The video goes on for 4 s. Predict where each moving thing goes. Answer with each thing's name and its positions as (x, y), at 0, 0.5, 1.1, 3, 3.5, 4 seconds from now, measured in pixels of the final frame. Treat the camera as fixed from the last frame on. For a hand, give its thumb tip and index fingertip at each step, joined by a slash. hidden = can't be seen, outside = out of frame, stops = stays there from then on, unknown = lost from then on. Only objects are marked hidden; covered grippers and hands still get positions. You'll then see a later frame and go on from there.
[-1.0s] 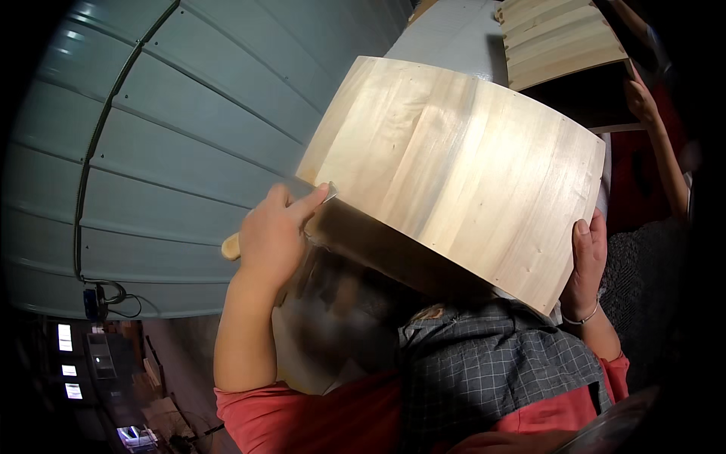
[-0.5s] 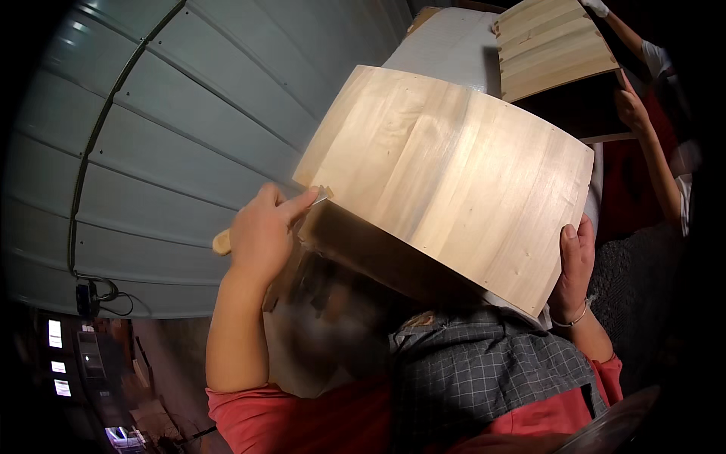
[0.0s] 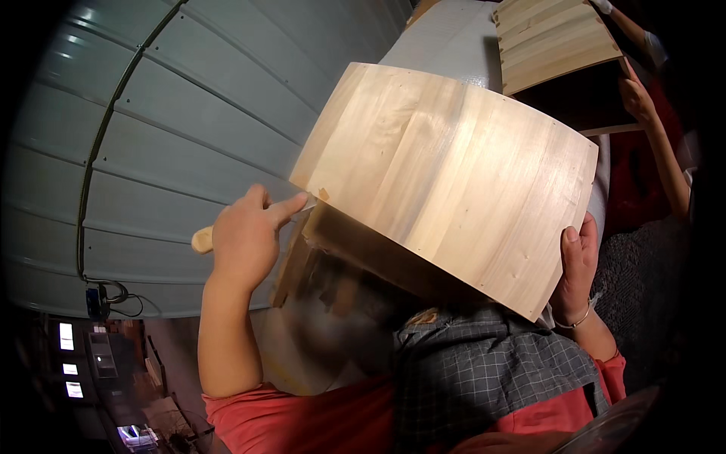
light wooden drawer box: (445, 187) (481, 185) (468, 184) (447, 211) (431, 217) (433, 214)
putty knife with wooden handle: (255, 222) (373, 176) (368, 171) (319, 250) (310, 275) (303, 272)
left hand: (280, 214)/(300, 203) (399, 200)/(385, 147) (379, 172)/(359, 159) (319, 257)/(322, 230) (322, 270)/(340, 246) (324, 266)/(343, 240)
right hand: (570, 228)/(563, 207) (529, 250)/(538, 218) (491, 275)/(507, 246) (405, 104)/(413, 87) (400, 101)/(408, 83) (399, 98)/(409, 81)

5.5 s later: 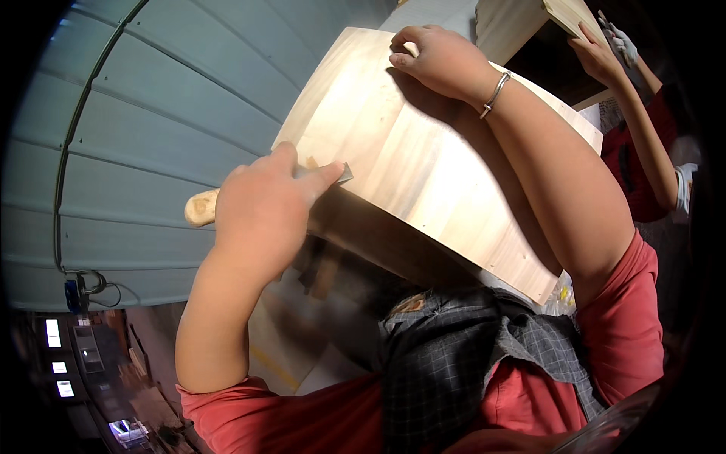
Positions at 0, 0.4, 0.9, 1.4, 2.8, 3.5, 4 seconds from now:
light wooden drawer box: (429, 176) (434, 168) (432, 170) (436, 169) (412, 184) (440, 187) (436, 186)
putty knife with wooden handle: (270, 191) (355, 243) (354, 243) (330, 250) (436, 280) (473, 312) (478, 317)
left hand: (292, 192)/(322, 171) (363, 248)/(416, 219) (372, 255)/(416, 224) (365, 258)/(402, 228) (426, 297)/(469, 269) (460, 315)/(517, 299) (461, 323)/(516, 300)
right hand: (393, 56)/(400, 49) (395, 56)/(401, 50) (390, 58)/(397, 49) (394, 59)/(398, 46) (399, 77)/(391, 68) (420, 102)/(404, 70) (417, 100)/(400, 71)

